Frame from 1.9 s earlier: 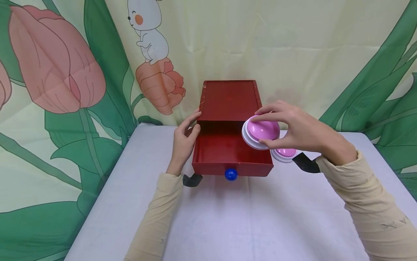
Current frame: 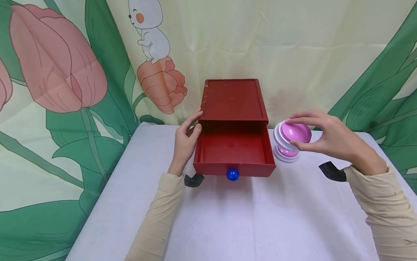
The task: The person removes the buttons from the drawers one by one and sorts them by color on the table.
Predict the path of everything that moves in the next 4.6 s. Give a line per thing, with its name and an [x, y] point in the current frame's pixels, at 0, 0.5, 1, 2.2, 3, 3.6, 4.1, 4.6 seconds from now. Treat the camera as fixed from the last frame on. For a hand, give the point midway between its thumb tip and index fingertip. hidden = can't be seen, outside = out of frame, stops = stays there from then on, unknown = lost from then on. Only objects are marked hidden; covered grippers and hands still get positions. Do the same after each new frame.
pink button with white base: hidden [296, 136] [304, 139] [315, 144] [315, 149] stops
right hand: [295, 137] [300, 139] [305, 139] [314, 144] [313, 148] [311, 149] [313, 148] [313, 141]

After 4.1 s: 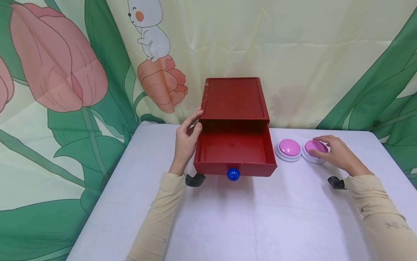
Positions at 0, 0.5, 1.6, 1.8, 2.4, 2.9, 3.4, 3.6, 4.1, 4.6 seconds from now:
right hand: [314, 147] [315, 140] [299, 135] [295, 138] [285, 147] [275, 160] [263, 174] [257, 174] [246, 176] [236, 176]

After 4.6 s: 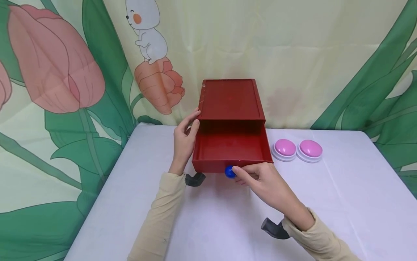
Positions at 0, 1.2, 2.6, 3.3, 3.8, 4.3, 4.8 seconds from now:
red drawer with blue knob: [232, 157] [231, 152] [230, 137] [230, 129] stops
right hand: [233, 175] [231, 168] [230, 146] [230, 135] [230, 133] [230, 132] [239, 138]

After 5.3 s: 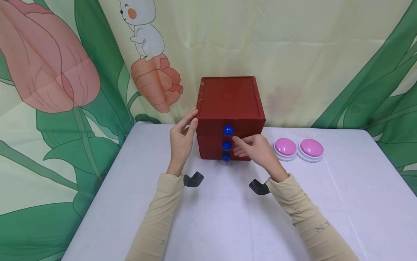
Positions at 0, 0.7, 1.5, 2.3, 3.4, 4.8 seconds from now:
red drawer with blue knob: [227, 144] [226, 144] [226, 147] [227, 152] [228, 160] [229, 168]
right hand: [235, 144] [228, 149] [228, 153] [228, 161] [229, 172] [229, 184]

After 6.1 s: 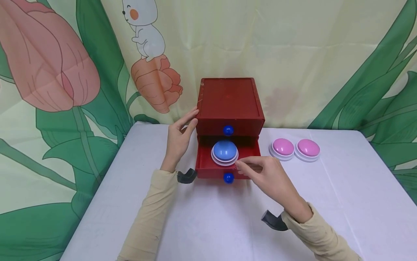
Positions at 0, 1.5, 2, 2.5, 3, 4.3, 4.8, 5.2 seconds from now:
blue button with white base: [225, 152] [224, 152] [223, 151] [222, 152] [225, 153] [241, 149] [254, 147] [265, 146]
right hand: [238, 166] [224, 152] [224, 151] [223, 153] [225, 153] [242, 149] [255, 146] [266, 144]

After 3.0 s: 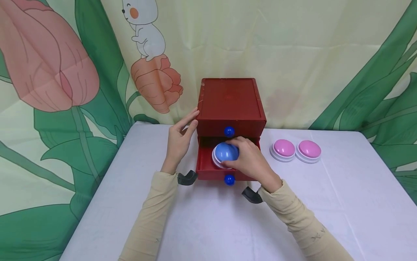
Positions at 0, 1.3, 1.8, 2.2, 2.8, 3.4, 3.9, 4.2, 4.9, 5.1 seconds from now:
blue button with white base: [226, 154] [242, 150] [254, 149] [266, 148] [281, 150] [291, 155] [293, 163] [292, 167] [288, 171] [287, 170]
right hand: [226, 154] [243, 150] [257, 148] [268, 145] [284, 148] [293, 154] [295, 161] [293, 165] [288, 170] [288, 169]

